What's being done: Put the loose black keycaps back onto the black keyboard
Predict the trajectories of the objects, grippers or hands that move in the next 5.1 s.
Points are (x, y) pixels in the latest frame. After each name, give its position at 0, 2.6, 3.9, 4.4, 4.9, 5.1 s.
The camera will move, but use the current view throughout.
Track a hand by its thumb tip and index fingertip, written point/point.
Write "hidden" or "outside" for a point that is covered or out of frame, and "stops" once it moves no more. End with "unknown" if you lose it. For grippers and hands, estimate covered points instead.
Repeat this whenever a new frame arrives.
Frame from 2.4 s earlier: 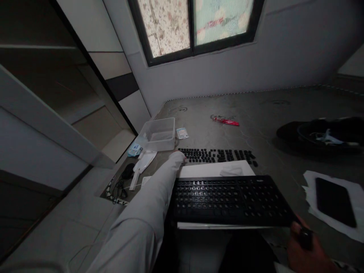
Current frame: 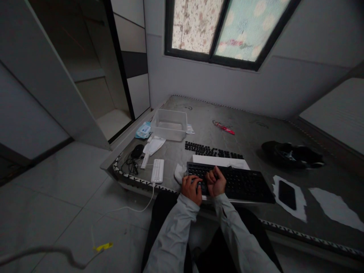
black pen-shaped prying tool: (216, 174) (217, 180) (217, 178) (236, 186) (221, 190) (220, 190)
left hand: (199, 186)/(202, 181) (200, 184)/(201, 180) (205, 183)/(203, 180) (210, 189)/(205, 183) (212, 191)/(212, 184) (212, 189)/(213, 182)
right hand: (216, 167)/(216, 175) (209, 173)/(210, 182) (222, 165)/(222, 176) (225, 181)/(225, 189) (213, 189)/(210, 188) (213, 190)/(210, 191)

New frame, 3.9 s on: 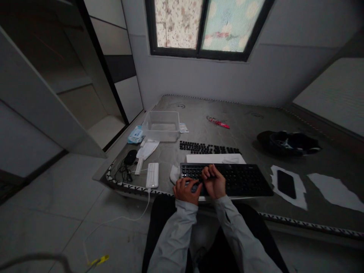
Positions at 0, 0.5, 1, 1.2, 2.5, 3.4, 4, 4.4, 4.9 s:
black pen-shaped prying tool: (209, 178) (230, 185) (216, 190) (215, 190) (227, 185) stops
black keycap: hidden hidden (206, 188) (207, 186) (216, 182) (191, 151) stops
left hand: (200, 184)/(198, 181) (203, 190)/(198, 185) (205, 192)/(206, 185) (205, 190)/(207, 182) (213, 184)/(211, 180) (191, 150)/(188, 149) (190, 153)/(189, 150) (190, 153)/(189, 150) (188, 146)/(187, 145)
right hand: (214, 165)/(215, 176) (218, 181)/(218, 189) (207, 190)/(204, 190) (207, 191)/(205, 192) (221, 182)/(215, 190) stops

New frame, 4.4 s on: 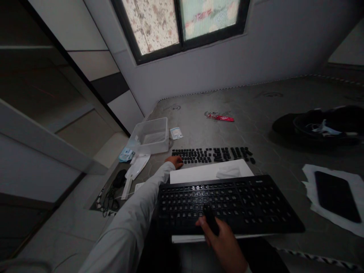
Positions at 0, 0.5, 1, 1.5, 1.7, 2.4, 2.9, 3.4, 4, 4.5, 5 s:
black pen-shaped prying tool: (211, 220) (212, 220) (212, 219) (218, 241) (204, 255) (179, 210) (175, 204) (166, 199) (168, 201) (169, 216) (170, 218)
left hand: (182, 165)/(181, 161) (176, 158)/(175, 157) (161, 196)/(163, 195) (164, 236)/(163, 222) (167, 234)/(165, 219) (169, 227)/(168, 215) (167, 229)/(168, 216) (166, 226)/(168, 215) (165, 225)/(166, 214) (164, 221)/(168, 213) (166, 220)/(169, 212)
right hand: (200, 217)/(196, 225) (201, 217)/(197, 225) (200, 222)/(198, 224) (203, 239)/(202, 238) (185, 244)/(191, 245) (168, 199)/(171, 208) (162, 200)/(168, 205) (153, 201)/(161, 204) (155, 202)/(163, 201) (156, 210)/(164, 215) (155, 218)/(164, 221)

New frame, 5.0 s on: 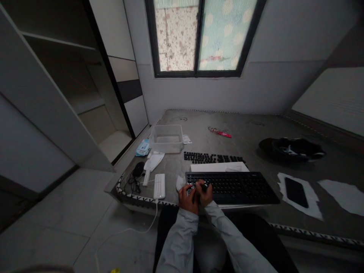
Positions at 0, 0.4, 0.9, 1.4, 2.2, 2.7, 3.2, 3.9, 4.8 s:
black pen-shaped prying tool: (205, 187) (206, 187) (226, 197) (238, 203) (243, 194) (226, 199) (226, 199) (230, 196) (221, 213)
black keycap: hidden hidden (199, 188) (217, 190) (193, 156) (192, 161) (191, 161) (196, 160) hidden
left hand: (196, 193)/(197, 188) (196, 192)/(197, 189) (199, 190)/(199, 188) (218, 193)/(214, 189) (196, 155)/(192, 155) (191, 155)/(190, 156) (191, 156)/(188, 155) (191, 154)/(187, 156) (186, 197)/(186, 191)
right hand: (196, 185)/(198, 191) (199, 183)/(199, 188) (215, 192)/(216, 197) (225, 196)/(221, 191) (240, 194)/(233, 188) (230, 199)/(221, 196) (232, 201)/(220, 196) (234, 199)/(223, 192) (234, 223)/(218, 210)

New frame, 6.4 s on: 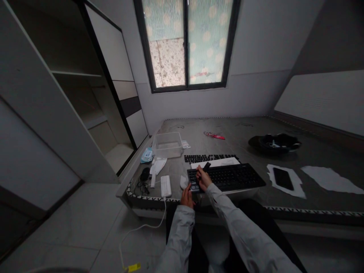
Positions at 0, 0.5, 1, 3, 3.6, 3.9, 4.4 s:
black pen-shaped prying tool: (206, 168) (196, 168) (194, 168) (201, 176) (228, 180) (221, 187) (227, 196)
black keycap: hidden hidden hidden (192, 183) (188, 180) (196, 180) (210, 184)
left hand: (189, 190)/(190, 184) (190, 190)/(190, 184) (189, 188)/(190, 182) (192, 184)/(192, 182) (187, 180)/(187, 179) (193, 181)/(195, 179) (204, 188)/(208, 185)
right hand: (198, 164)/(197, 170) (191, 167)/(190, 172) (189, 168)/(189, 174) (194, 172)/(195, 180) (219, 176)/(220, 184) (215, 185)/(213, 184) (217, 189)/(213, 185)

